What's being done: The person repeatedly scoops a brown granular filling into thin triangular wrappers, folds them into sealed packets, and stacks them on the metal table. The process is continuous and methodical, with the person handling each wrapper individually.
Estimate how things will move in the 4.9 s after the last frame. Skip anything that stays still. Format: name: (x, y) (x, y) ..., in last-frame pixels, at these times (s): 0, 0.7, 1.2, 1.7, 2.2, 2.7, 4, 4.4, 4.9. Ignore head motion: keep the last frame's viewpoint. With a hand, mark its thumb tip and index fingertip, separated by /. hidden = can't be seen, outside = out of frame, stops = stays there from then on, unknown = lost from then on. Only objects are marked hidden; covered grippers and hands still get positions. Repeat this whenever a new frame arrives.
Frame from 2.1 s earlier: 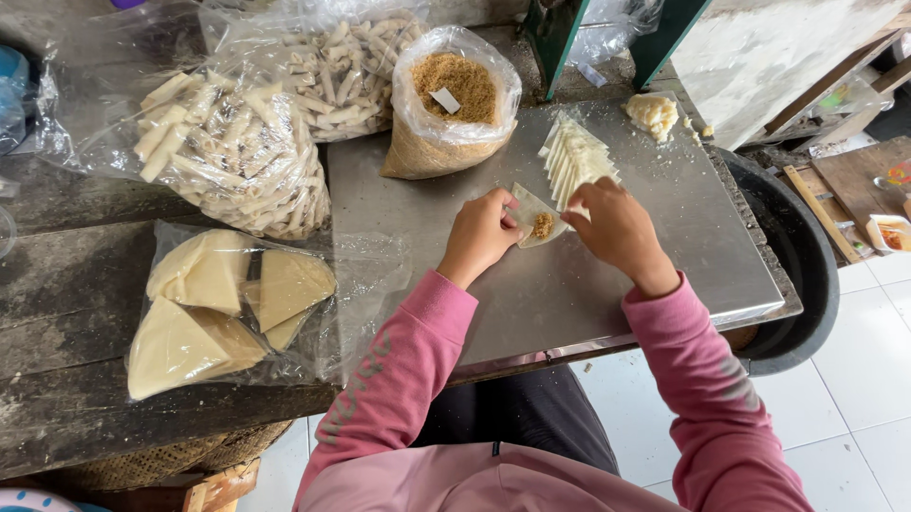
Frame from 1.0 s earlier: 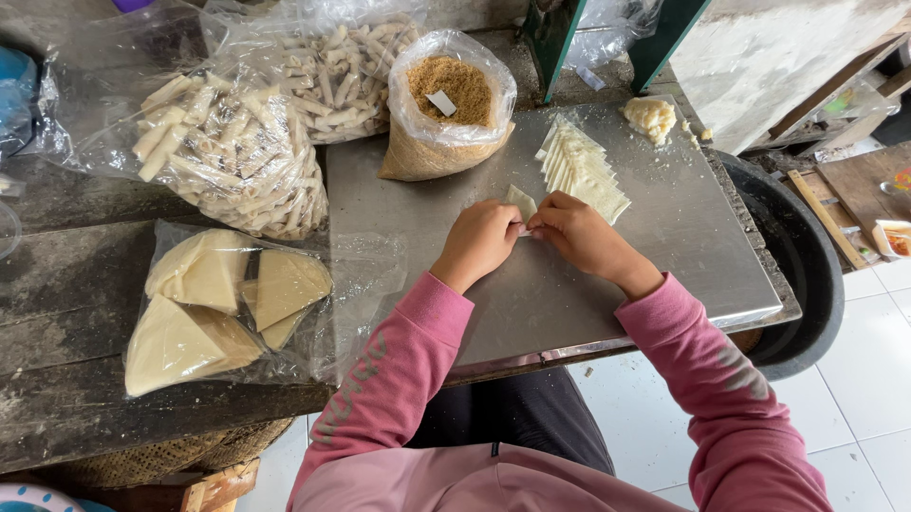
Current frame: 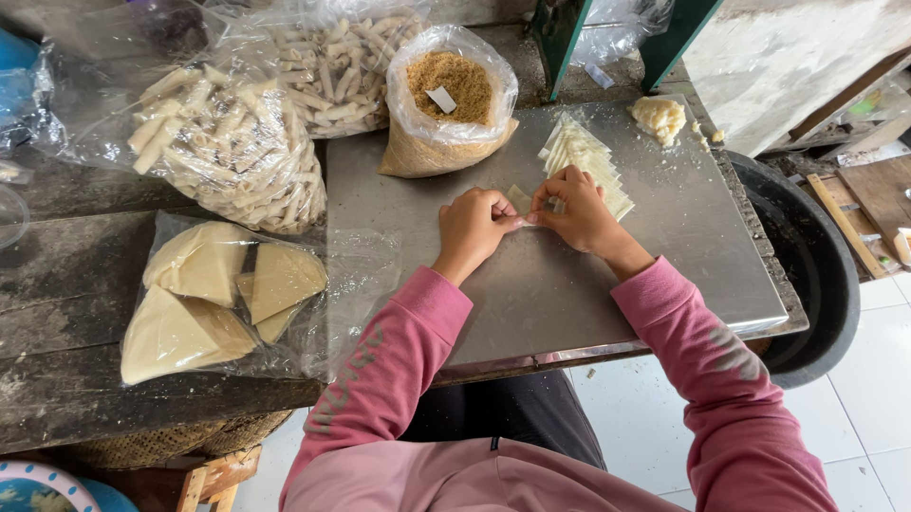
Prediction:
thin triangular pastry wrapper: (521, 212) (517, 211) (516, 203) (515, 206) (511, 195) (119, 25) hidden hidden hidden
thin triangular pastry wrapper: hidden hidden hidden hidden hidden hidden (591, 197) (521, 204) (512, 218)
left hand: (523, 222)/(510, 219) (515, 219)/(505, 216) (513, 211)/(501, 207) (502, 195)/(492, 186) (512, 201)/(501, 194) (106, 36)/(69, 18) (541, 194)/(541, 193) (505, 215)/(485, 201) (498, 229)/(483, 215)
right hand: (528, 221)/(537, 211) (528, 222)/(529, 211) (527, 209)/(527, 196) (524, 200)/(523, 183) (535, 152)/(540, 149) (559, 143)/(564, 142) (593, 131)/(589, 126) (543, 152)/(540, 148) (522, 182)/(504, 193)

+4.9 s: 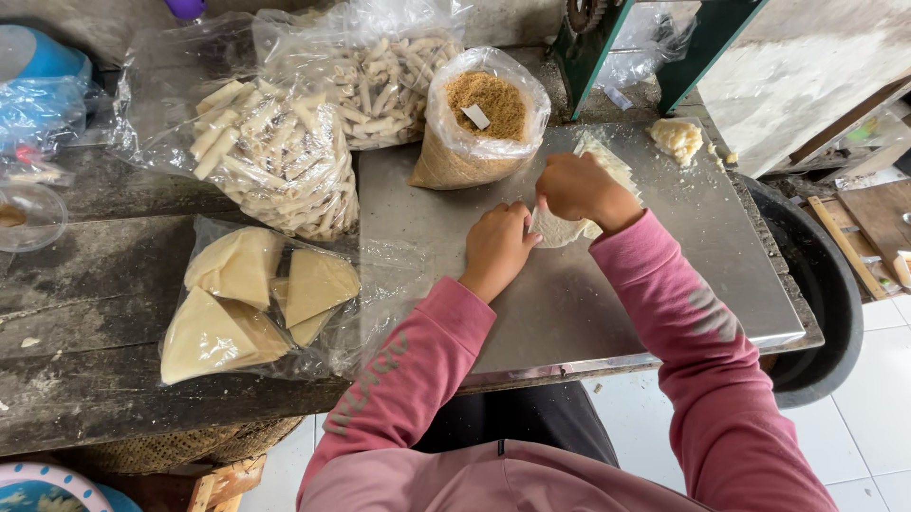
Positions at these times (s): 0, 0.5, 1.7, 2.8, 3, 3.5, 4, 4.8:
small flat white scoop: (475, 117) (475, 117) (476, 77) (490, 99) (521, 98) (548, 224) (544, 231) (494, 104)
left hand: (539, 238)/(525, 224) (534, 234)/(523, 231) (521, 228)/(520, 225) (519, 230)/(516, 227) (515, 232)/(512, 228) (517, 240)/(511, 226) (518, 239)/(511, 227) (532, 225)/(531, 220)
right hand: (562, 193)/(543, 203) (526, 90)/(519, 84) (486, 65)/(476, 66) (487, 90)/(489, 88) (531, 88)/(534, 84) (553, 216)/(553, 214) (558, 224)/(553, 217) (520, 70)/(527, 68)

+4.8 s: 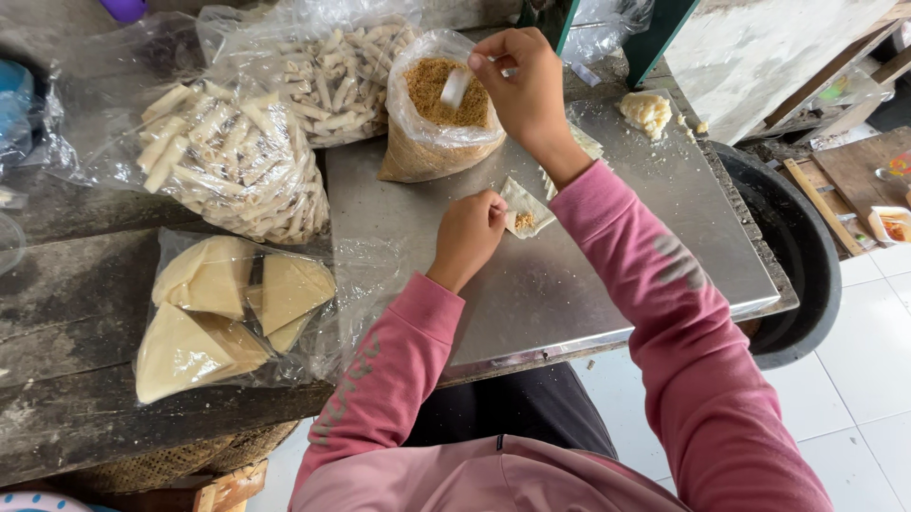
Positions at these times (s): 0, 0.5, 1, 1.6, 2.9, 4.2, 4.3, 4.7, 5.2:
thin triangular pastry wrapper: (524, 212) (521, 209) (521, 206) (519, 204) (513, 202) (513, 203) (514, 207) (504, 188) (501, 182)
left hand: (503, 213)/(502, 209) (509, 218)/(508, 216) (522, 244)/(513, 226) (511, 216)/(508, 215) (516, 210)/(503, 208) (504, 202)/(500, 202) (507, 212)/(499, 211) (498, 184)/(491, 183) (492, 187)/(489, 185)
right hand: (474, 56)/(482, 54) (544, 220)/(556, 207) (538, 216)/(542, 199) (529, 232)/(524, 216) (524, 213)/(527, 206) (522, 202)/(525, 197) (523, 203)/(527, 196) (503, 171)/(516, 164) (508, 192)/(507, 173)

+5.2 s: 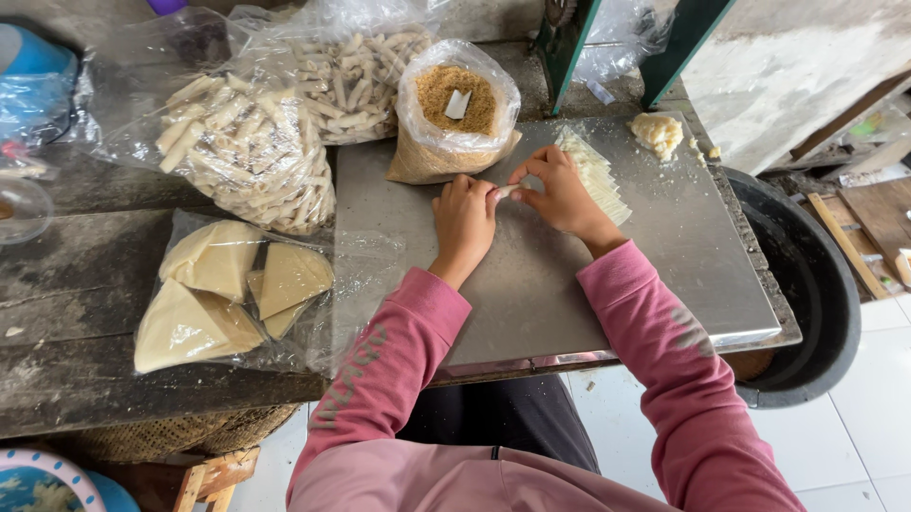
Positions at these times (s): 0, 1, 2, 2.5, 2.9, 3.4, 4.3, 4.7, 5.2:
thin triangular pastry wrapper: hidden (586, 214) (586, 202) (524, 215) (509, 222) stops
small flat white scoop: (457, 104) (457, 104) (457, 104) (457, 104) (445, 104) (445, 79) (456, 87) (547, 158) (510, 224)
left hand: (497, 195)/(494, 193) (506, 209)/(520, 206) (533, 189)/(542, 197) (500, 224)/(492, 216) (488, 229)/(481, 217) (489, 227)/(481, 216) (488, 232)/(480, 225) stops
right hand: (512, 201)/(512, 182) (592, 228)/(590, 210) (576, 150)/(571, 144) (543, 124)/(546, 117) (451, 100)/(439, 87) (449, 57)/(440, 54) (459, 73)/(461, 68) (554, 143)/(555, 141) (511, 216)/(511, 209)

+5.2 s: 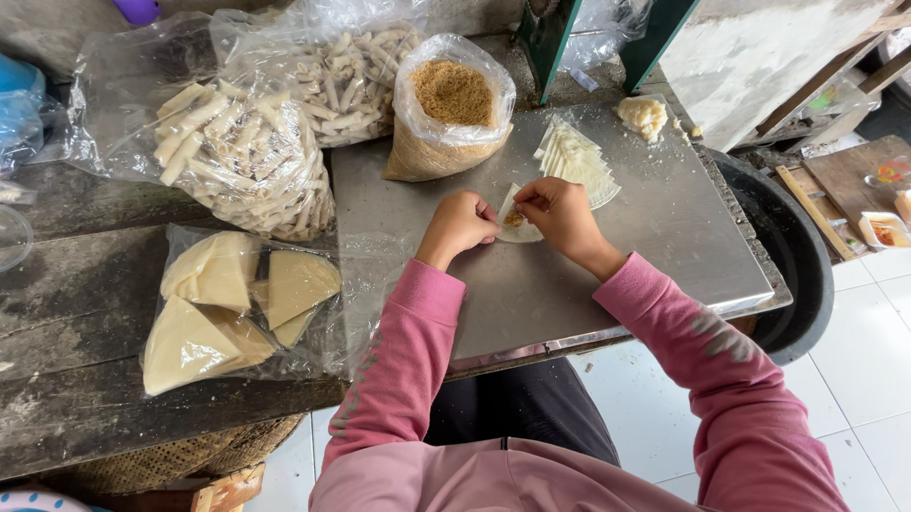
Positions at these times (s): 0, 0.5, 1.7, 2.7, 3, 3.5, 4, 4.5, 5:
small flat white scoop: (517, 215) (534, 225) (427, 100) stops
left hand: (497, 229)/(488, 222) (497, 230)/(491, 222) (519, 221)/(514, 214) (520, 228)/(515, 224) (518, 219)/(509, 215) (518, 221)/(507, 218) (515, 219)/(507, 218) (520, 222)/(513, 215) (512, 211)/(510, 203)
right hand: (520, 207)/(519, 200) (544, 220)/(542, 213) (560, 228)/(565, 223) (526, 242)/(525, 228) (524, 218)/(524, 216) (529, 223)/(531, 218) (528, 227)/(529, 217) (529, 220)/(532, 210) (528, 208)/(530, 197)

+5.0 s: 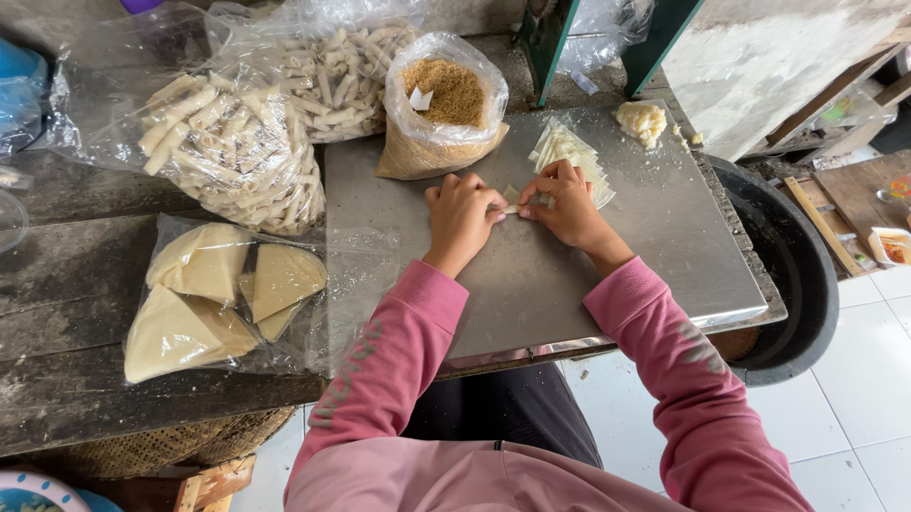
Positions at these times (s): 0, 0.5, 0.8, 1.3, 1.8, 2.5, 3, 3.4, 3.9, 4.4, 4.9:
thin triangular pastry wrapper: (511, 206) (507, 197) (505, 182) (514, 174) (359, 74) hidden hidden hidden hidden hidden hidden
thin triangular pastry wrapper: hidden hidden hidden hidden hidden (562, 196) (567, 198) (570, 181) (550, 186) (512, 221) (500, 227)
left hand: (505, 215)/(503, 207) (501, 203)/(506, 198) (496, 195)/(502, 176) (497, 186)/(498, 181) (338, 109)/(332, 105) (542, 218)/(550, 210) (547, 210)/(544, 202) (545, 200)/(552, 189) (497, 182)/(504, 193) (496, 228)/(485, 207) (483, 235)/(478, 208)
right hand: (521, 212)/(524, 201) (529, 213)/(513, 195) (527, 195)/(508, 170) (518, 180)/(515, 155) (562, 160)/(565, 138) (567, 220)/(565, 198) (559, 207)/(561, 198) (578, 176)/(575, 169) (533, 177)/(530, 169) (536, 119)/(536, 113) (413, 106)/(400, 90)

